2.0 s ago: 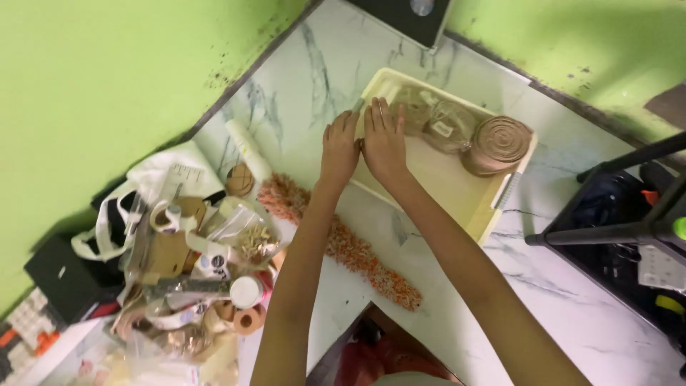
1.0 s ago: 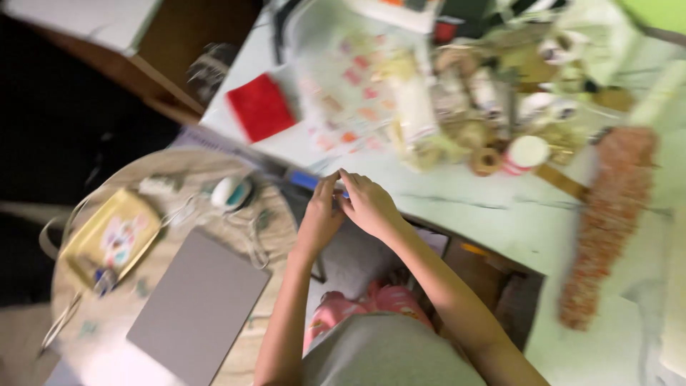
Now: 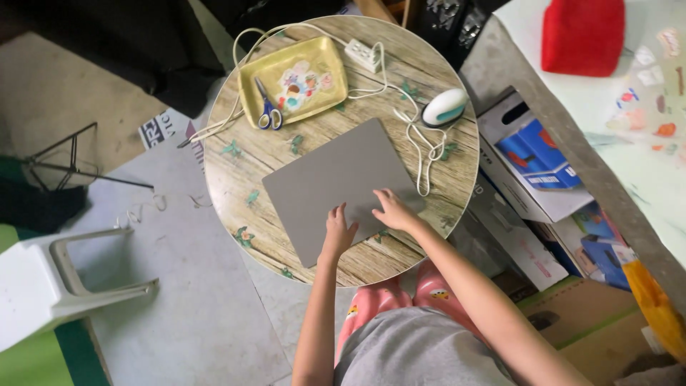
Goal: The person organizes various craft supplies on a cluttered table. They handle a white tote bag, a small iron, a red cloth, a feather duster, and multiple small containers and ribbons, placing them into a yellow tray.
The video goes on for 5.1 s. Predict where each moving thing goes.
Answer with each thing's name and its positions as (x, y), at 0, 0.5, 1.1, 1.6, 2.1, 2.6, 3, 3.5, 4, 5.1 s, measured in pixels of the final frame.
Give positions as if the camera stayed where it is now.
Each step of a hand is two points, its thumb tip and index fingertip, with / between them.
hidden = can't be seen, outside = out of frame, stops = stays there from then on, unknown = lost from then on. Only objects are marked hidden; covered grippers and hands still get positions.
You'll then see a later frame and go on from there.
gray rectangular mat: (343, 191) (334, 196) (328, 196) (369, 190) stops
left hand: (357, 223)/(343, 201) (316, 241)/(287, 233) (298, 237)/(273, 234) (390, 192)/(380, 168) (612, 191)/(643, 164) outside outside outside outside unknown
right hand: (371, 211)/(375, 189) (382, 198)/(393, 175) (383, 192)/(394, 176) (402, 184)/(415, 158) (610, 190)/(627, 166) outside outside outside unknown

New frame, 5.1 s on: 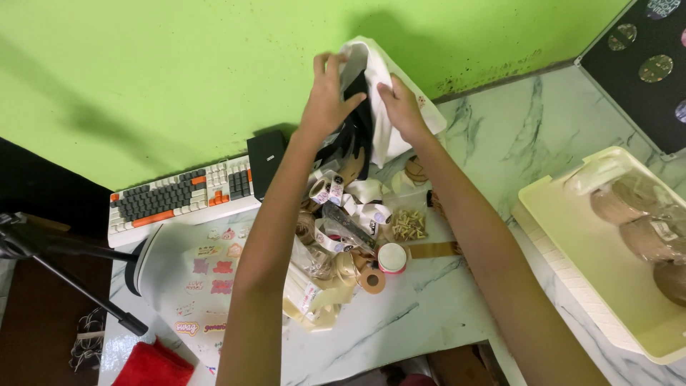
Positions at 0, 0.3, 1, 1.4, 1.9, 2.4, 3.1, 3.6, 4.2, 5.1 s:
white canvas tote bag: (388, 102) (392, 90) (384, 102) (352, 107) (349, 102) (255, 148) (116, 327) outside outside outside
black fabric bag: (352, 127) (356, 113) (304, 136) (290, 152) (271, 207) (271, 207) (271, 207) (271, 207) hidden hidden
left hand: (364, 97)/(348, 56) (348, 83)/(343, 76) (274, 93)/(268, 89) (264, 126)/(259, 104) (310, 115)/(319, 114) (208, 111)/(218, 102) outside outside outside outside
right hand: (378, 84)/(375, 83) (408, 71)/(413, 52) (393, 61)/(387, 41) (365, 72)/(353, 49) (353, 44)/(340, 16) (343, 149)/(334, 151) (252, 237)/(241, 206) outside outside outside

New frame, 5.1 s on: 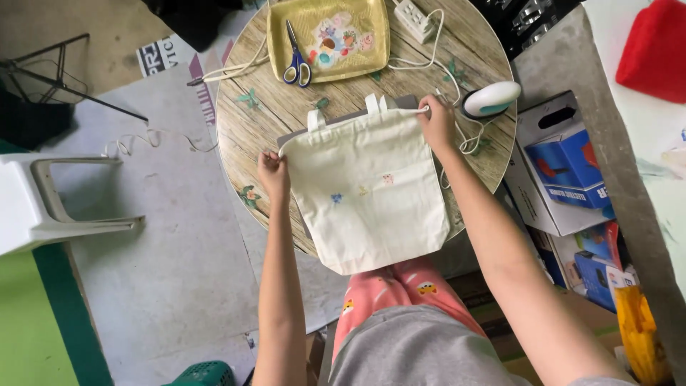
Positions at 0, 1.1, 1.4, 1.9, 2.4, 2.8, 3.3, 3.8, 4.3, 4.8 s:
white canvas tote bag: (367, 191) (370, 170) (379, 172) (391, 194) (392, 218) (405, 218) (406, 209) (412, 204) stops
left hand: (284, 156)/(276, 158) (365, 198)/(339, 170) (387, 209)/(379, 177) (381, 183)/(384, 163) (359, 147)/(339, 144) (359, 154)/(354, 139) (362, 150)/(354, 135) (397, 206)/(378, 160) (398, 207)/(369, 157) (401, 205)/(381, 164)
right hand: (420, 113)/(422, 105) (413, 164)/(419, 139) (395, 191)/(388, 165) (404, 169)/(398, 161) (389, 134)/(402, 120) (411, 134)/(417, 98) (431, 139)/(442, 114) (411, 205)/(407, 165) (419, 208)/(425, 154) (415, 193)/(419, 154)

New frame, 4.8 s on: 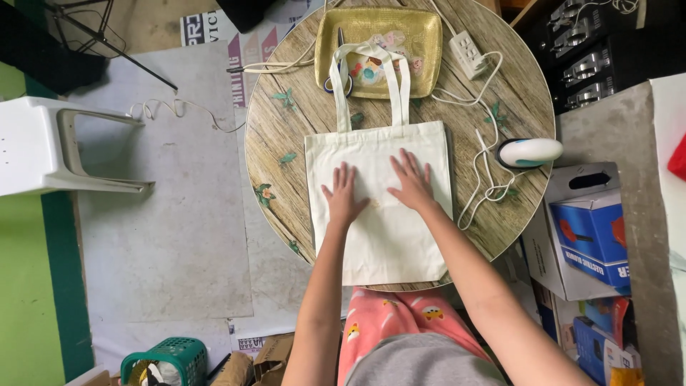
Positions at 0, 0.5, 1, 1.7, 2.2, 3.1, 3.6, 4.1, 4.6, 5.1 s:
white canvas tote bag: (379, 204) (374, 193) (383, 226) stops
small white and teal iron: (530, 152) (530, 152) (530, 152) (530, 152) (516, 160) (524, 177) (528, 184) (536, 195) (541, 194) (525, 183)
left hand: (372, 207)/(352, 166) (323, 212)/(308, 196) (332, 216)/(320, 196) (379, 226)/(365, 202) (404, 224)/(393, 199) (401, 221)/(386, 194) (400, 221)/(386, 193) stops
right hand: (386, 195)/(390, 156) (432, 178)/(439, 161) (425, 186)/(432, 162) (413, 213)/(409, 202) (483, 145)/(484, 122) (500, 171)/(499, 151) (497, 176)/(491, 156) (503, 190)/(496, 171) (500, 188)/(495, 170) (491, 173)/(484, 158)

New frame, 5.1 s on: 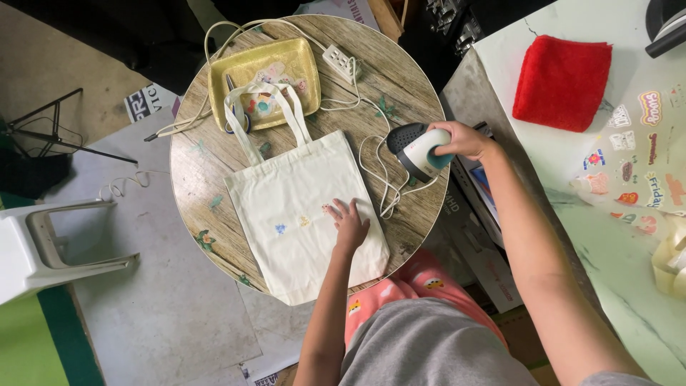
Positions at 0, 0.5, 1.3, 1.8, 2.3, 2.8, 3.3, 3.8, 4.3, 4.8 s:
small white and teal iron: (426, 154) (423, 147) (425, 152) (429, 152) (417, 153) (408, 140) (403, 140) (402, 142) (465, 119) (465, 119)
left hand: (370, 221)/(352, 199) (368, 221)/(349, 199) (366, 220)/(345, 199) (369, 219)/(347, 198) (367, 221)/(345, 200) (369, 221)/(348, 200) (370, 221)/(351, 199) (369, 223)/(351, 200) (373, 221)/(361, 200) (421, 201)/(419, 182)
right hand: (434, 155)/(425, 142) (426, 149)/(419, 136) (432, 143)/(430, 142) (449, 122)/(437, 129) (424, 139)/(436, 142) (398, 137)/(409, 134) (389, 139)/(401, 134) (388, 135)/(400, 136) (380, 158)/(378, 152) (423, 194)/(427, 178)

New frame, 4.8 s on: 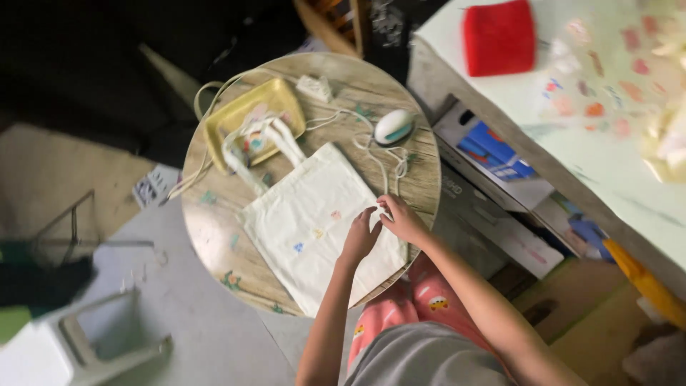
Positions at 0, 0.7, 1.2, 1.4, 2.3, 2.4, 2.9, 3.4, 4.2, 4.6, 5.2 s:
red jar with white lid: hidden outside outside outside outside outside outside outside outside (641, 259) hidden
left hand: (381, 223)/(375, 208) (628, 224)/(642, 205) outside outside (681, 128)/outside outside (635, 103)/(670, 110) (635, 87)/(679, 105) (655, 210)/(667, 224) (622, 221)/(635, 217) (577, 204)/(594, 203)
right hand: (379, 216)/(379, 202) (636, 235)/(664, 215) outside outside outside outside (664, 256)/outside (630, 275)/(664, 258) (681, 367)/outside (656, 380)/outside (655, 371)/outside

